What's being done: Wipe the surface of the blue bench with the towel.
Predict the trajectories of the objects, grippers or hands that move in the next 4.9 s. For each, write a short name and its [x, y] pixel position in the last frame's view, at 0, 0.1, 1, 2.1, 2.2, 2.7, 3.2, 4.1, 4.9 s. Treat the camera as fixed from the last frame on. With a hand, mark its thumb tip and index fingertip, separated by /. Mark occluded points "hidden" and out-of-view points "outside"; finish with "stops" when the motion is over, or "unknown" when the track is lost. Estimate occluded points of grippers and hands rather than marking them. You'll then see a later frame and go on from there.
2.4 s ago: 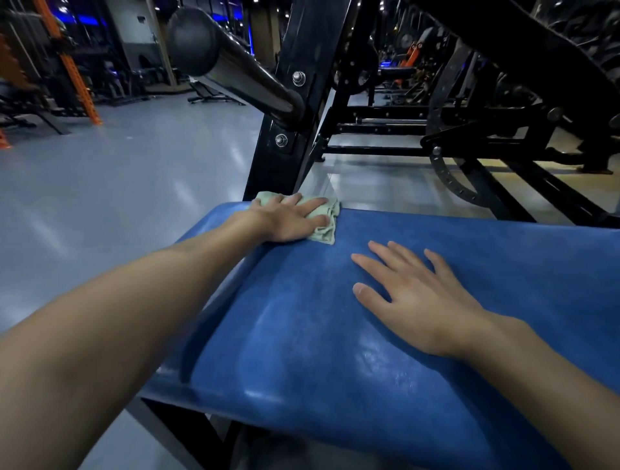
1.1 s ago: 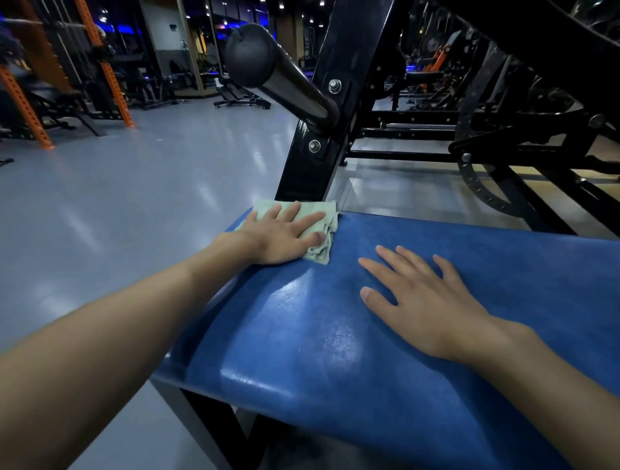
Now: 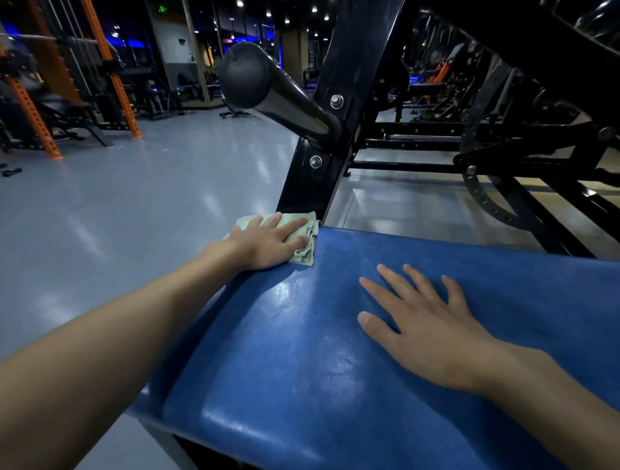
light green towel: [279, 237] [285, 240] [412, 261] outside outside outside outside outside outside
left hand: [307, 237]/[305, 217] [314, 243]/[311, 220] [460, 265]/[440, 235] outside outside/[586, 249] outside outside outside outside
right hand: [360, 312]/[358, 273] [380, 292]/[374, 264] [598, 328]/[571, 286] outside outside outside outside outside outside

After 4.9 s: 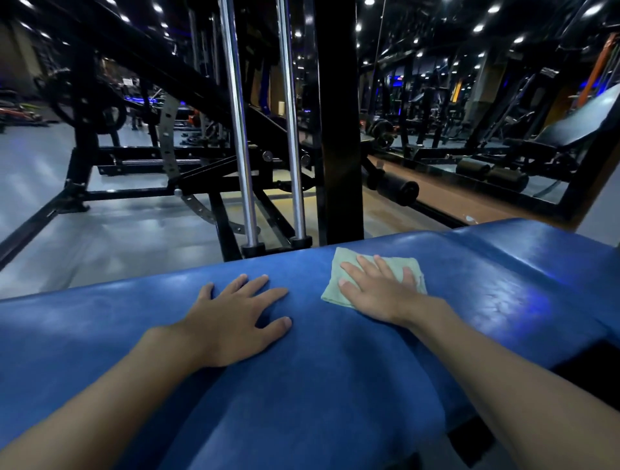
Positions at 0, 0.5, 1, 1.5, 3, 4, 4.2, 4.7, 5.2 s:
light green towel: [374, 280] [288, 301] [200, 331] [171, 338] outside outside outside outside outside
left hand: [291, 317]/[287, 284] [186, 348]/[190, 306] [115, 328]/[128, 303] [227, 323]/[215, 284] outside outside outside [11, 451]/[10, 379] outside
right hand: [343, 279]/[342, 261] [250, 307]/[251, 281] [169, 313]/[175, 282] [243, 307]/[241, 278] outside outside outside/[38, 381] [153, 397]/[160, 360] outside

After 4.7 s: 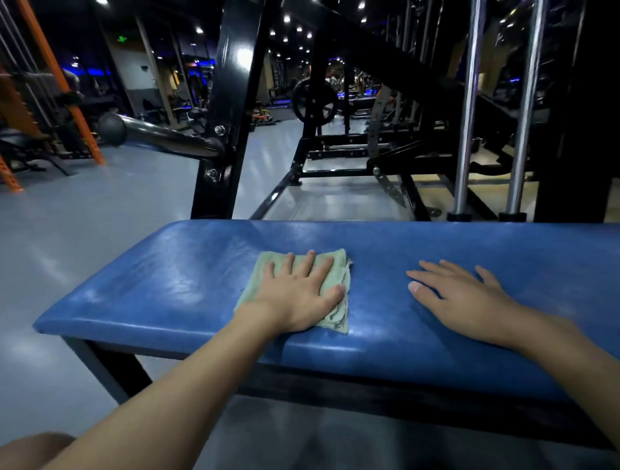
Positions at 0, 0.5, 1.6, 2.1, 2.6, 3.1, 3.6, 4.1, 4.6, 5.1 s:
light green towel: [298, 289] [328, 290] outside outside outside outside [397, 327] [201, 307] [100, 300] [114, 302]
left hand: [340, 285]/[330, 254] [285, 277]/[290, 260] [578, 311]/[573, 284] outside outside [554, 352]/[544, 306] [305, 322]/[316, 287] [108, 316]/[133, 287] [43, 354]/[38, 294] [59, 353]/[56, 299]
right hand: [411, 282]/[405, 269] [305, 269]/[304, 252] outside outside outside outside [364, 336]/[355, 291] [156, 326]/[176, 288] [60, 330]/[62, 291] [87, 346]/[80, 302]

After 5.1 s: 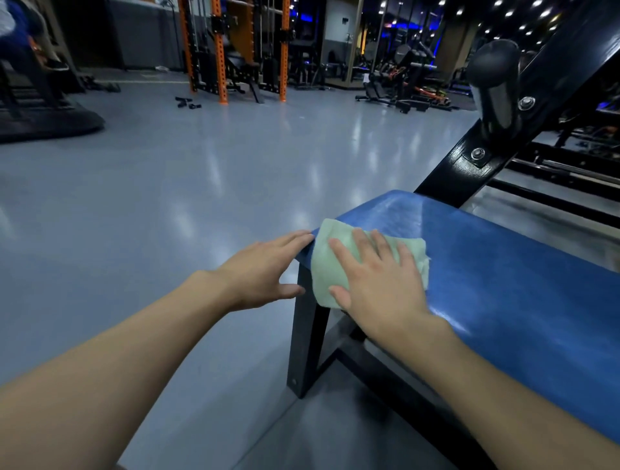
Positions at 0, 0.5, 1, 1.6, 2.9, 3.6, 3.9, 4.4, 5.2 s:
light green towel: [368, 264] [419, 299] [471, 334] [503, 354] outside outside outside outside hidden
left hand: [304, 287]/[318, 232] [323, 295]/[329, 230] [370, 312]/[388, 253] [415, 343]/[428, 270] outside/[590, 357] outside outside outside unknown
right hand: [331, 295]/[335, 246] [379, 333]/[387, 275] [426, 372]/[435, 303] [448, 374]/[464, 308] outside outside outside outside unknown

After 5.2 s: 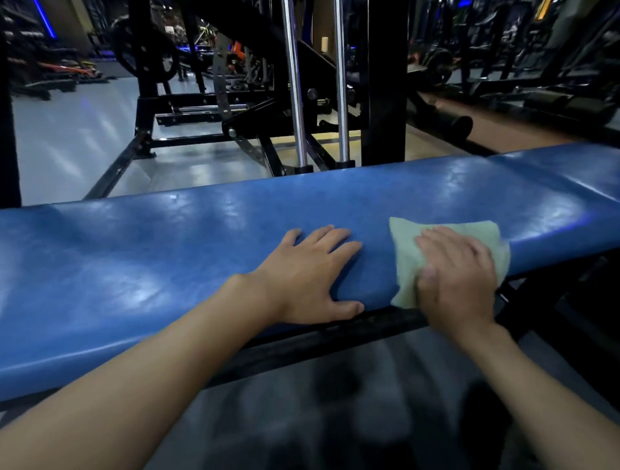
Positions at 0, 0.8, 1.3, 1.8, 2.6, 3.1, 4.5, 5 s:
light green towel: [448, 260] [535, 244] [599, 225] [576, 202] [531, 181] [474, 158] [388, 172] [362, 177]
left hand: [362, 303]/[357, 238] [460, 284]/[440, 234] [542, 233]/[514, 214] [504, 204]/[482, 192] [472, 180]/[455, 174] [435, 167]/[418, 163] [398, 148]/[389, 142] [382, 169]/[370, 161]
right hand: [430, 256]/[422, 239] [516, 245]/[505, 227] [586, 224]/[586, 216] [547, 200]/[548, 185] [511, 184]/[507, 169] [460, 153]/[452, 155] [411, 161]/[400, 152] [414, 161]/[405, 156]

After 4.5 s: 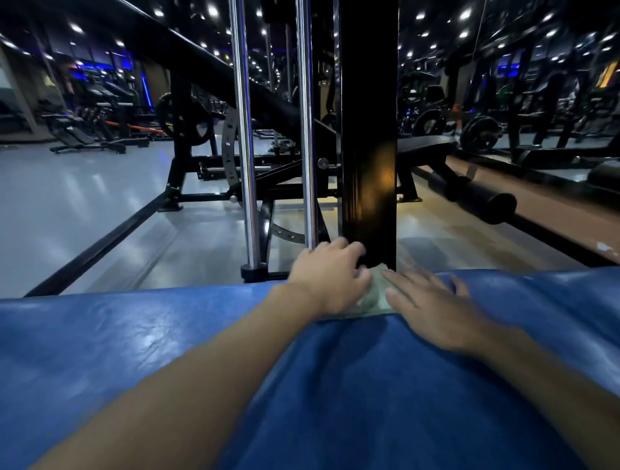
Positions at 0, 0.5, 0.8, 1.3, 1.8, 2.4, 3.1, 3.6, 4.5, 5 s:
light green towel: [354, 294] [320, 295] [305, 296] [256, 298] [203, 301] [114, 307] [23, 312] outside outside outside
left hand: [366, 264]/[361, 249] [345, 290]/[338, 269] [340, 289]/[329, 271] [284, 296]/[281, 273] [229, 300]/[235, 276] [138, 301]/[155, 277] [48, 301]/[75, 282] outside/[21, 287] outside outside
right hand: [389, 283]/[380, 262] [393, 283]/[387, 268] [358, 293]/[354, 273] [317, 300]/[315, 276] [236, 305]/[247, 282] [162, 319]/[193, 298] [30, 341]/[83, 300] outside/[34, 311] outside outside

